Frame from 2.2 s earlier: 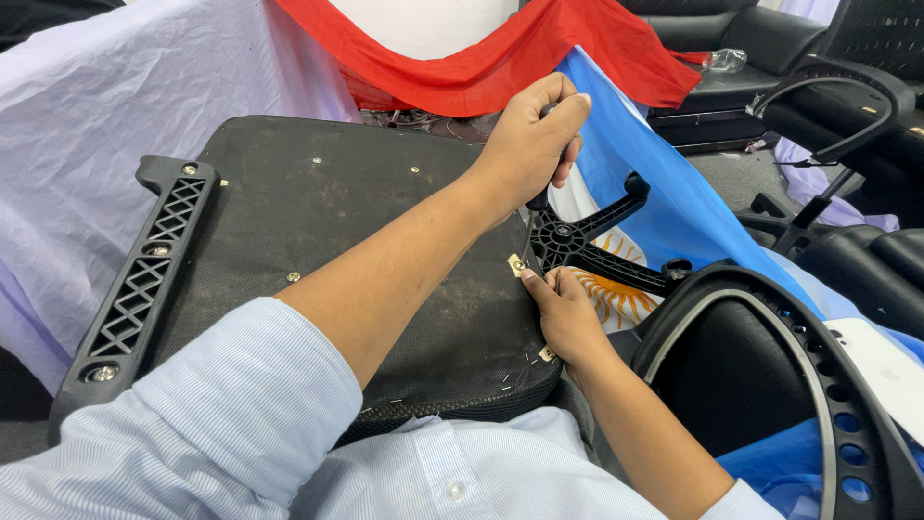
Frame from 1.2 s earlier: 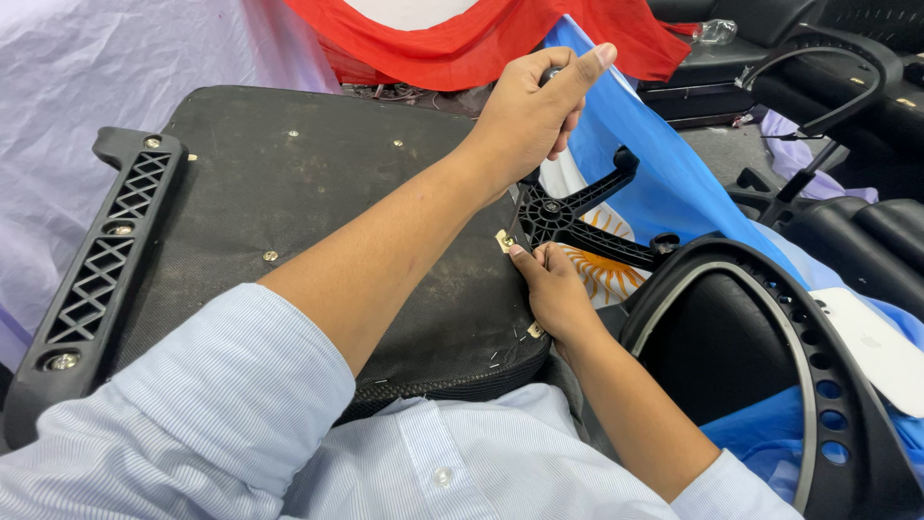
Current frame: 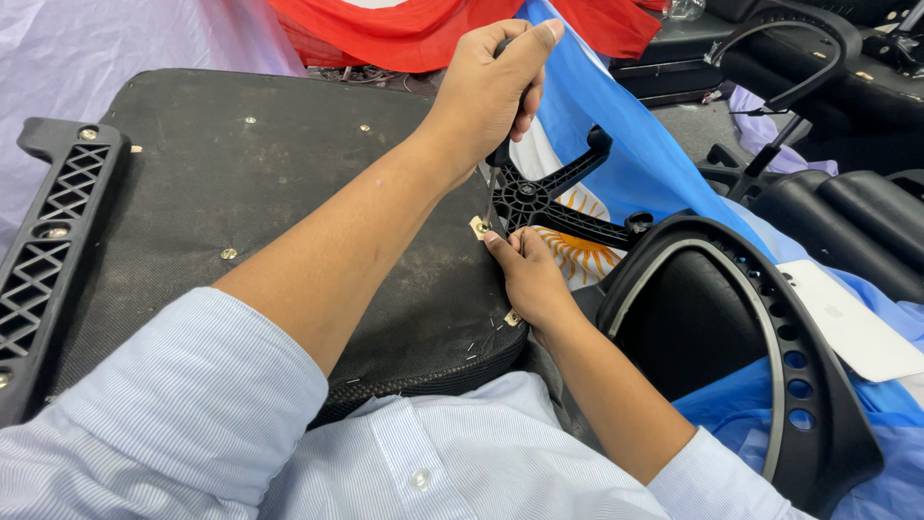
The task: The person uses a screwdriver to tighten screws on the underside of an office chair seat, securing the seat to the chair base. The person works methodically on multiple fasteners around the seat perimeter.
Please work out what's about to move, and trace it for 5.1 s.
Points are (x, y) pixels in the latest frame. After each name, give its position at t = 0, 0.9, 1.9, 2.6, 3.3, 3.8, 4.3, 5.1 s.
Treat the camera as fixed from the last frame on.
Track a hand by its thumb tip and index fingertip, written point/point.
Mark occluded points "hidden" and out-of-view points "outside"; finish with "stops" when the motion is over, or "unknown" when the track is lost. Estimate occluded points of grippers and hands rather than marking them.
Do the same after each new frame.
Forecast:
black-handled screwdriver: (501, 147) (493, 116) (517, 135) (515, 132) (511, 139) (508, 132) (514, 141) (502, 137)
left hand: (554, 20)/(531, 79) (548, 73)/(516, 89) (550, 40)/(550, 91) (542, 24)/(547, 90) (549, 20)/(548, 78) (528, 17)/(533, 83) (556, 17)/(554, 70) (545, 8)/(542, 70)

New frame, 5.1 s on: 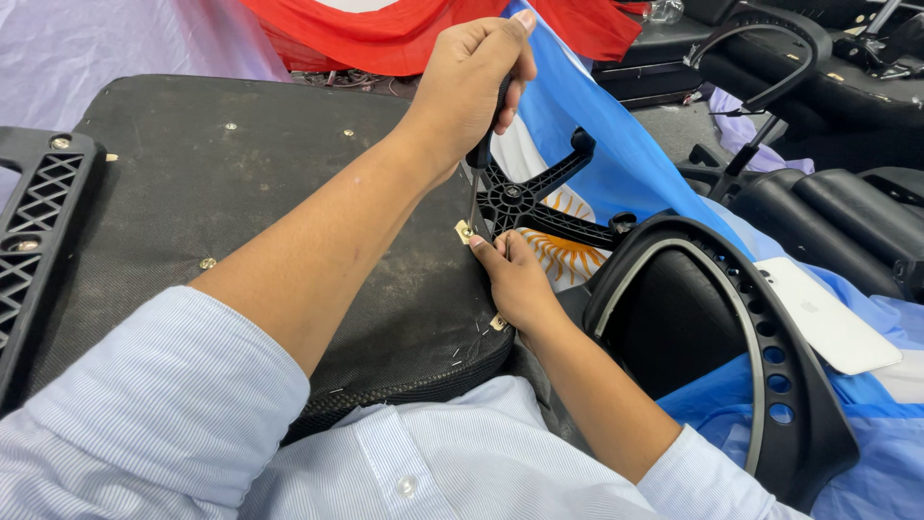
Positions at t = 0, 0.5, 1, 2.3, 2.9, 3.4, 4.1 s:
black-handled screwdriver: (485, 142) (495, 140) (485, 149) (483, 166) (507, 159) (498, 152) (487, 142)
small brass screw: (466, 231) (469, 230) (468, 229) (458, 235) stops
left hand: (525, 14)/(523, 75) (538, 31)/(527, 77) (562, 24)/(515, 85) (553, 41)/(524, 98) (548, 45)/(543, 94) (537, 39)/(533, 84) (508, 27)/(520, 84)

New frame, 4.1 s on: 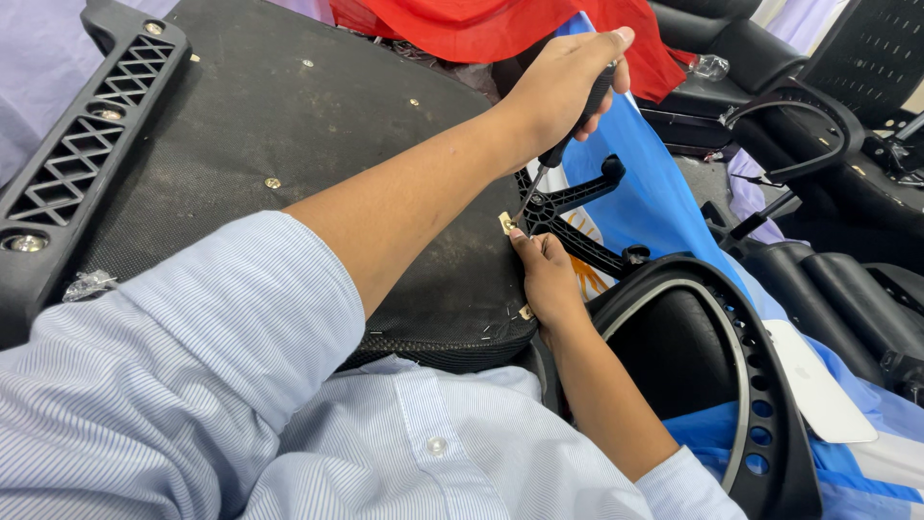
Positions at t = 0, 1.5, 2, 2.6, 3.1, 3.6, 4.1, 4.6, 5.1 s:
black-handled screwdriver: (566, 139) (561, 154) (557, 144) (560, 144) (555, 119) (565, 137) (569, 136) (572, 130) (652, 229)
small brass screw: (510, 222) (520, 220) (525, 223) (530, 220) (527, 221) (530, 221) (528, 222) (529, 220) hidden
left hand: (621, 35)/(613, 92) (638, 60)/(615, 82) (617, 44)/(601, 88) (623, 59)/(596, 84) (596, 9)/(593, 70) (635, 38)/(596, 74) (628, 30)/(615, 83) (628, 38)/(622, 81) (678, 238)/(651, 244)
right hand: (518, 229)/(526, 255) (518, 230)/(527, 255) (520, 232)/(530, 260) (519, 233)/(531, 260) (519, 232)/(529, 258) (519, 232)/(530, 257) (520, 230)/(531, 257) (521, 231)/(533, 258) (552, 228)/(576, 203)

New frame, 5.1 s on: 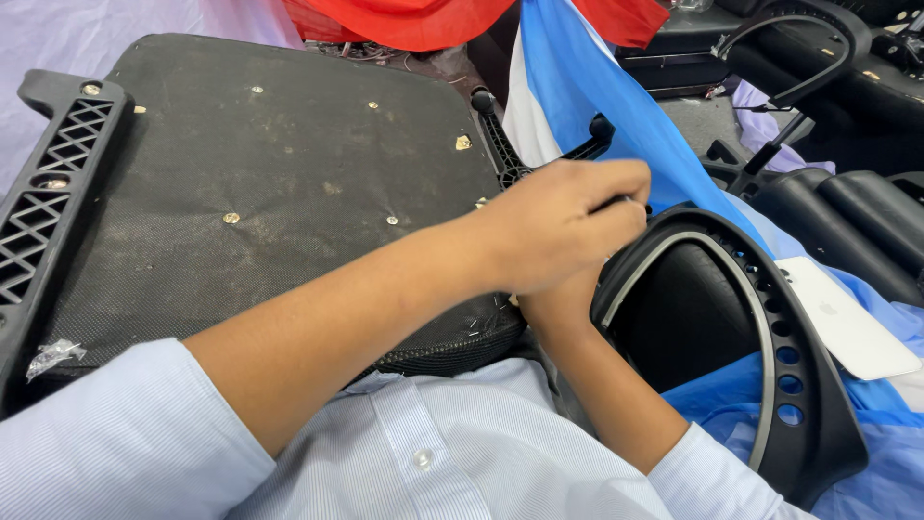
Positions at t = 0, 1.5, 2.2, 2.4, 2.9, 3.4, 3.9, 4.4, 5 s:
black-handled screwdriver: (614, 204) (586, 226) (586, 239) (585, 239) (585, 235) (599, 226) (594, 232) (604, 226) (589, 239)
left hand: (639, 211)/(617, 219) (449, 195)/(456, 184) (452, 198)/(459, 188) (452, 198)/(459, 188) (453, 202)/(461, 190) (457, 208)/(468, 204) (461, 213)/(480, 209) (470, 217)/(476, 209) (474, 218)/(480, 210)
right hand: (523, 213)/(544, 182) (589, 212)/(591, 226) (592, 228)/(595, 251) (593, 226)/(597, 250) (593, 224)/(597, 244) (596, 212)/(605, 226) (597, 216)/(600, 236) (599, 209)/(606, 226) (591, 224)/(593, 249)

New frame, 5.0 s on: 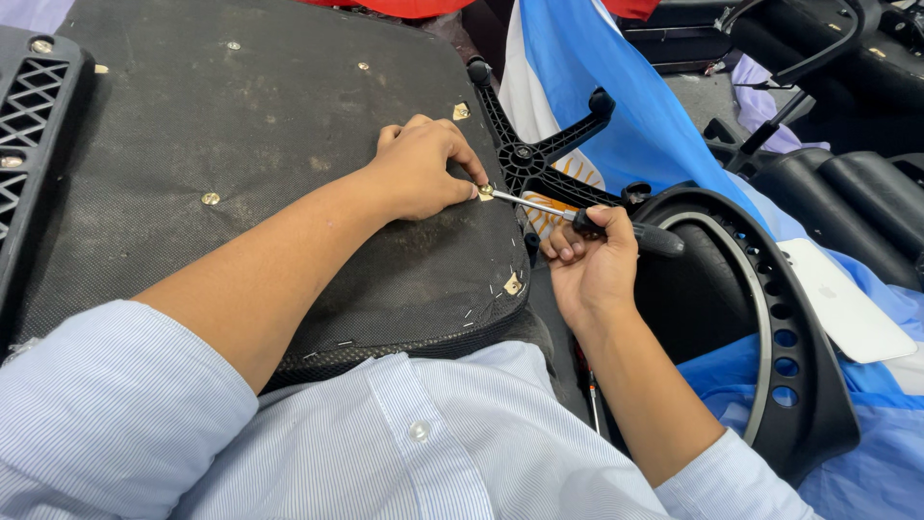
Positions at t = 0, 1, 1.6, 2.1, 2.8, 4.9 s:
black-handled screwdriver: (592, 222) (556, 215) (556, 197) (532, 146) (415, 78) hidden
left hand: (474, 198)/(481, 190) (485, 196)/(478, 191) (487, 198)/(473, 184) (495, 169)/(477, 173) (423, 71)/(420, 110) (475, 178)/(462, 157)
right hand: (595, 207)/(596, 233) (562, 200)/(536, 211) (556, 179)/(552, 207) (520, 143)/(530, 161) (431, 127)/(447, 95) unknown

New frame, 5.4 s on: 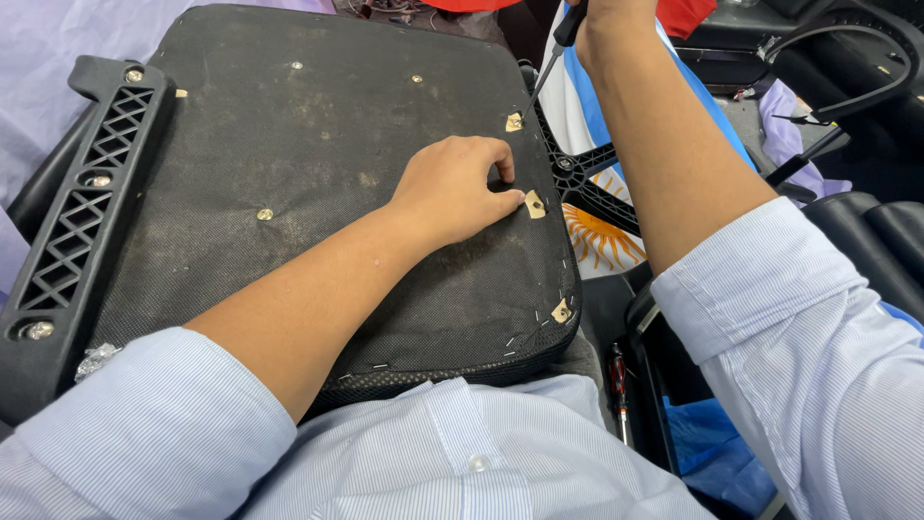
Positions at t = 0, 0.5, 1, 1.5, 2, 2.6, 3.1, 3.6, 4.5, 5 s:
black-handled screwdriver: (563, 39) (563, 39) (553, 37) (579, 52) (580, 57) (559, 50) (566, 47) (562, 44) (552, 44) (543, 63)
right hand: outside/(611, 25) outside outside outside outside outside outside outside outside outside

